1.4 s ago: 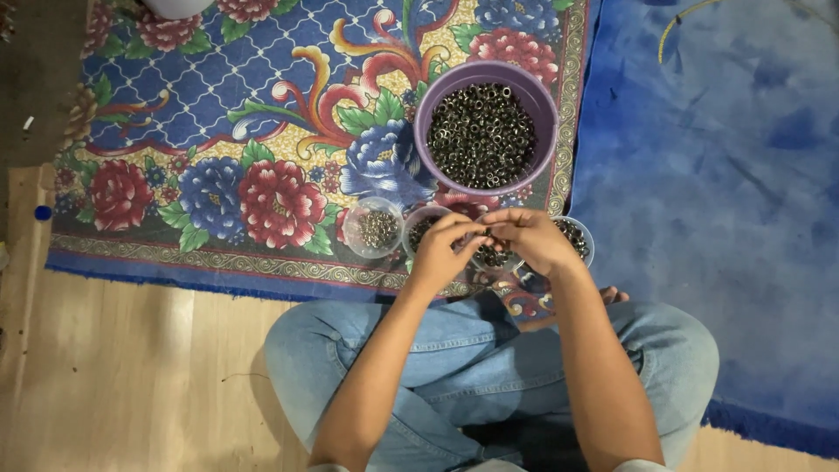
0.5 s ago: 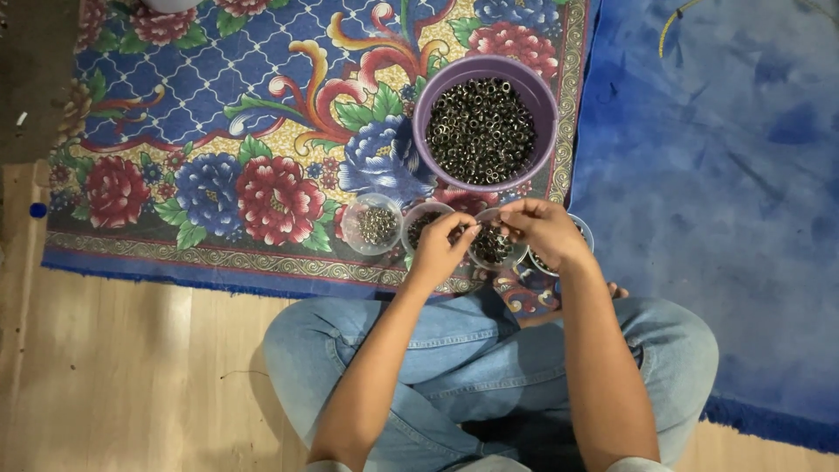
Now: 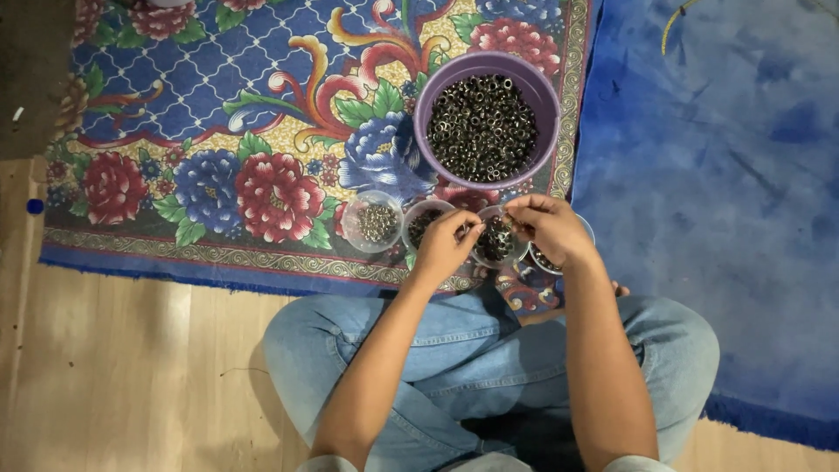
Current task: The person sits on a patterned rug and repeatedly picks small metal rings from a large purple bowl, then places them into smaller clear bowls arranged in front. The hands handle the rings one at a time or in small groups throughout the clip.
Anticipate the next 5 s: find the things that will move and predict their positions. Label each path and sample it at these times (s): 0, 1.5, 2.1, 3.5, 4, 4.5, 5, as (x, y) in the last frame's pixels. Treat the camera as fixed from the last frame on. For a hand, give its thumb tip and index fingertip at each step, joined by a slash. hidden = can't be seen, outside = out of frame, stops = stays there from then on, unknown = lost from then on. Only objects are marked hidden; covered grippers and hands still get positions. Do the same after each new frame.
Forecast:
small metal rings: (478, 224) (476, 224) (477, 224) hidden (465, 217) (436, 217) (434, 219)
left hand: (481, 229)/(482, 226) (474, 228)/(479, 221) (473, 228)/(481, 224) (427, 203)/(426, 193) (461, 223)/(466, 220) (441, 220)/(441, 218) (436, 225)/(438, 218)
right hand: (512, 211)/(507, 207) (496, 231)/(492, 235) (500, 234)/(495, 236) (486, 216)/(473, 212) (472, 219)/(467, 222) (489, 215)/(467, 203) (482, 220)/(469, 203)

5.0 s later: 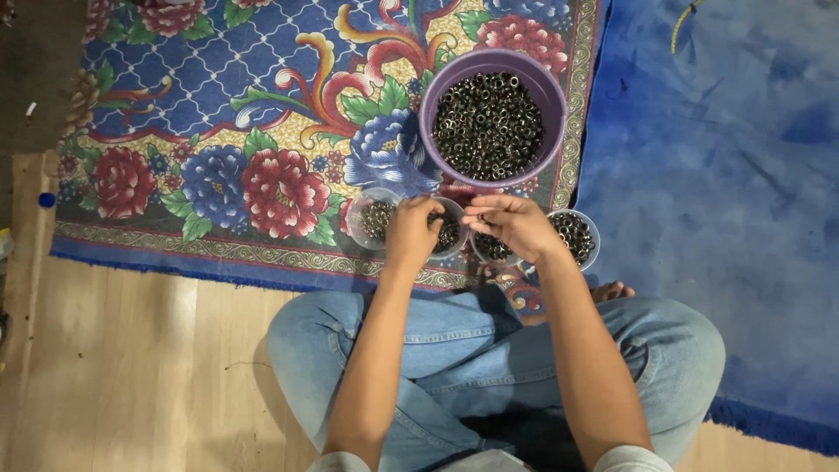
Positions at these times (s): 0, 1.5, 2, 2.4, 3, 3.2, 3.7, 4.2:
left hand: (440, 222)/(442, 215) (438, 218)/(441, 216) (442, 216)/(445, 212) (440, 216)/(442, 212) (442, 229)/(447, 226) (443, 230)/(449, 229) (446, 181)/(448, 173) (468, 136)/(470, 141)
right hand: (486, 217)/(472, 200) (493, 226)/(493, 224) (506, 226)/(498, 221) (503, 231)/(494, 230) (498, 224)/(494, 219) (496, 223)/(494, 220) (490, 224)/(492, 219) (487, 225)/(489, 219)

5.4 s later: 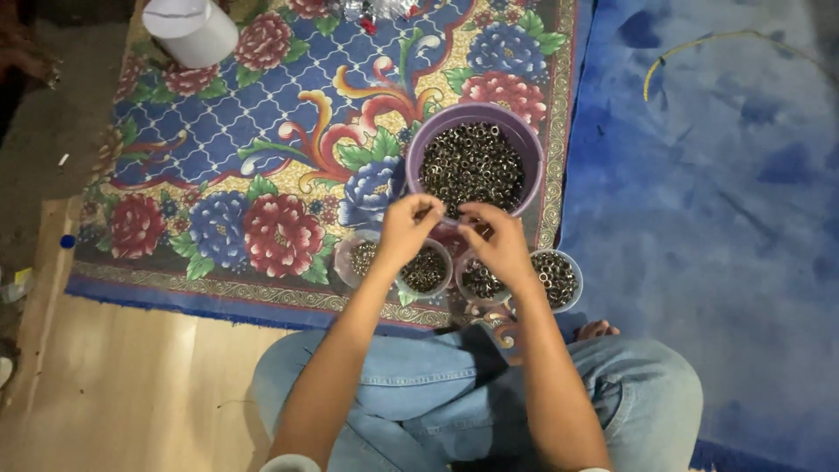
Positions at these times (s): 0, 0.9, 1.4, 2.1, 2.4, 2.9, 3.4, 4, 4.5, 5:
small bunch of metal rings: (439, 211) (435, 234) (429, 236) (452, 249) (438, 240) (445, 242) (446, 248) (420, 252) hidden hidden
left hand: (439, 214)/(442, 210) (432, 241)/(430, 225) (437, 244)/(435, 230) (453, 258)/(452, 243) (440, 244)/(441, 233) (443, 250)/(445, 241) (443, 258)/(448, 247) (430, 257)/(430, 254) (429, 249)/(429, 244) (450, 273)/(449, 259)
right hand: (460, 229)/(459, 208) (460, 242)/(459, 232) (468, 256)/(468, 251) (457, 248)/(455, 251) (481, 256)/(479, 257) (471, 244)/(464, 236) (444, 254)/(442, 245) (471, 233)/(466, 226) (492, 196)/(489, 190) (478, 199)/(472, 197)

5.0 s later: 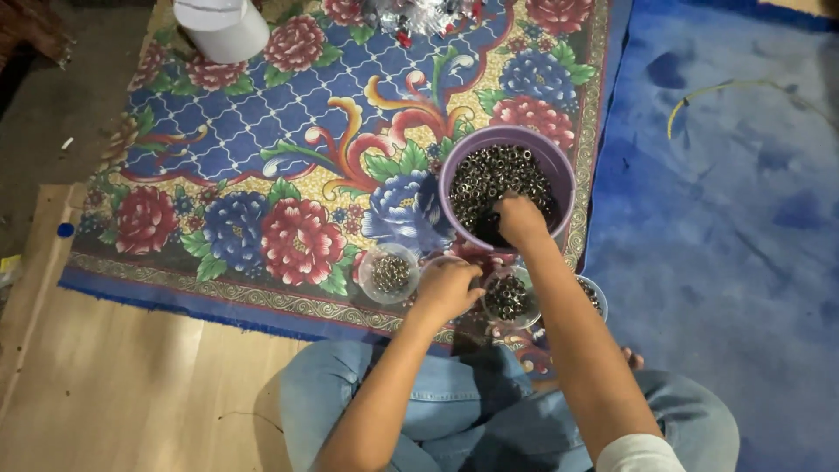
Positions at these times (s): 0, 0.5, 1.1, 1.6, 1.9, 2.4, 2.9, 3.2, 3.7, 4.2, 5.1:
few small metal rings: (499, 203) (507, 206) (498, 264) (498, 265) (494, 268) (502, 279) (489, 263) (481, 261) hidden hidden hidden
small metal ring: hidden hidden hidden hidden hidden hidden hidden hidden hidden (510, 217) (520, 284)
left hand: (479, 291)/(478, 277) (477, 288)/(479, 274) (492, 270)/(492, 271) (488, 272)/(490, 262) (487, 271)/(487, 261) (498, 283)/(498, 273) (490, 268)/(491, 257) (485, 268)/(485, 260) (483, 272)/(484, 264) (483, 269)/(485, 260) (493, 275)/(501, 273)
right hand: (506, 219)/(499, 216) (511, 210)/(503, 204) (499, 276)/(493, 263) (503, 272)/(501, 260) (518, 280)/(521, 265) (506, 287)/(503, 270) (532, 291)/(525, 285) (533, 266)/(532, 262) (515, 214)/(506, 207) (506, 222)/(503, 218) (520, 290)/(518, 281)

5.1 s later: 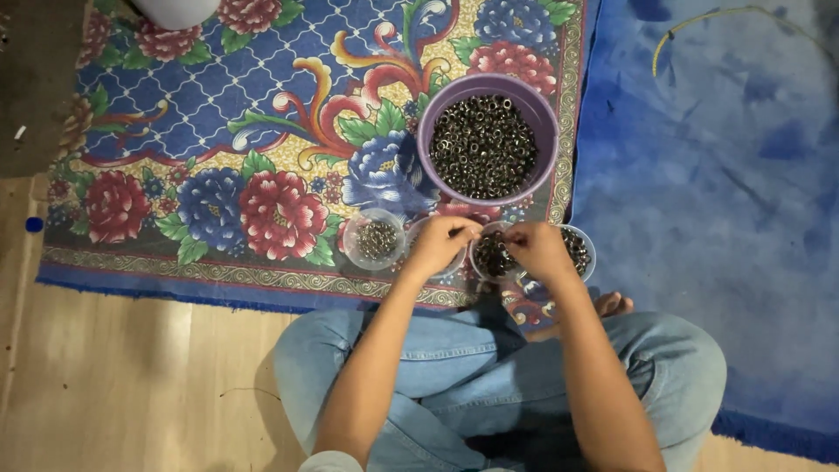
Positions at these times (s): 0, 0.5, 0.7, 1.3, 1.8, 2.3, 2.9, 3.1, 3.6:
small metal ring: hidden hidden hidden hidden hidden (471, 174) (511, 212) (508, 213) hidden
left hand: (475, 233)/(483, 230) (470, 218)/(475, 210) (467, 216)/(472, 210) (464, 218)/(470, 211) (462, 218)/(468, 211) (459, 223)/(462, 215) stops
right hand: (505, 247)/(502, 239) (496, 168)/(487, 166) (492, 175)/(485, 174) (499, 181)/(494, 178) (492, 175)/(491, 170) (476, 181)/(477, 168) (511, 221)/(511, 208) (506, 222)/(506, 212) (495, 241)/(501, 234)

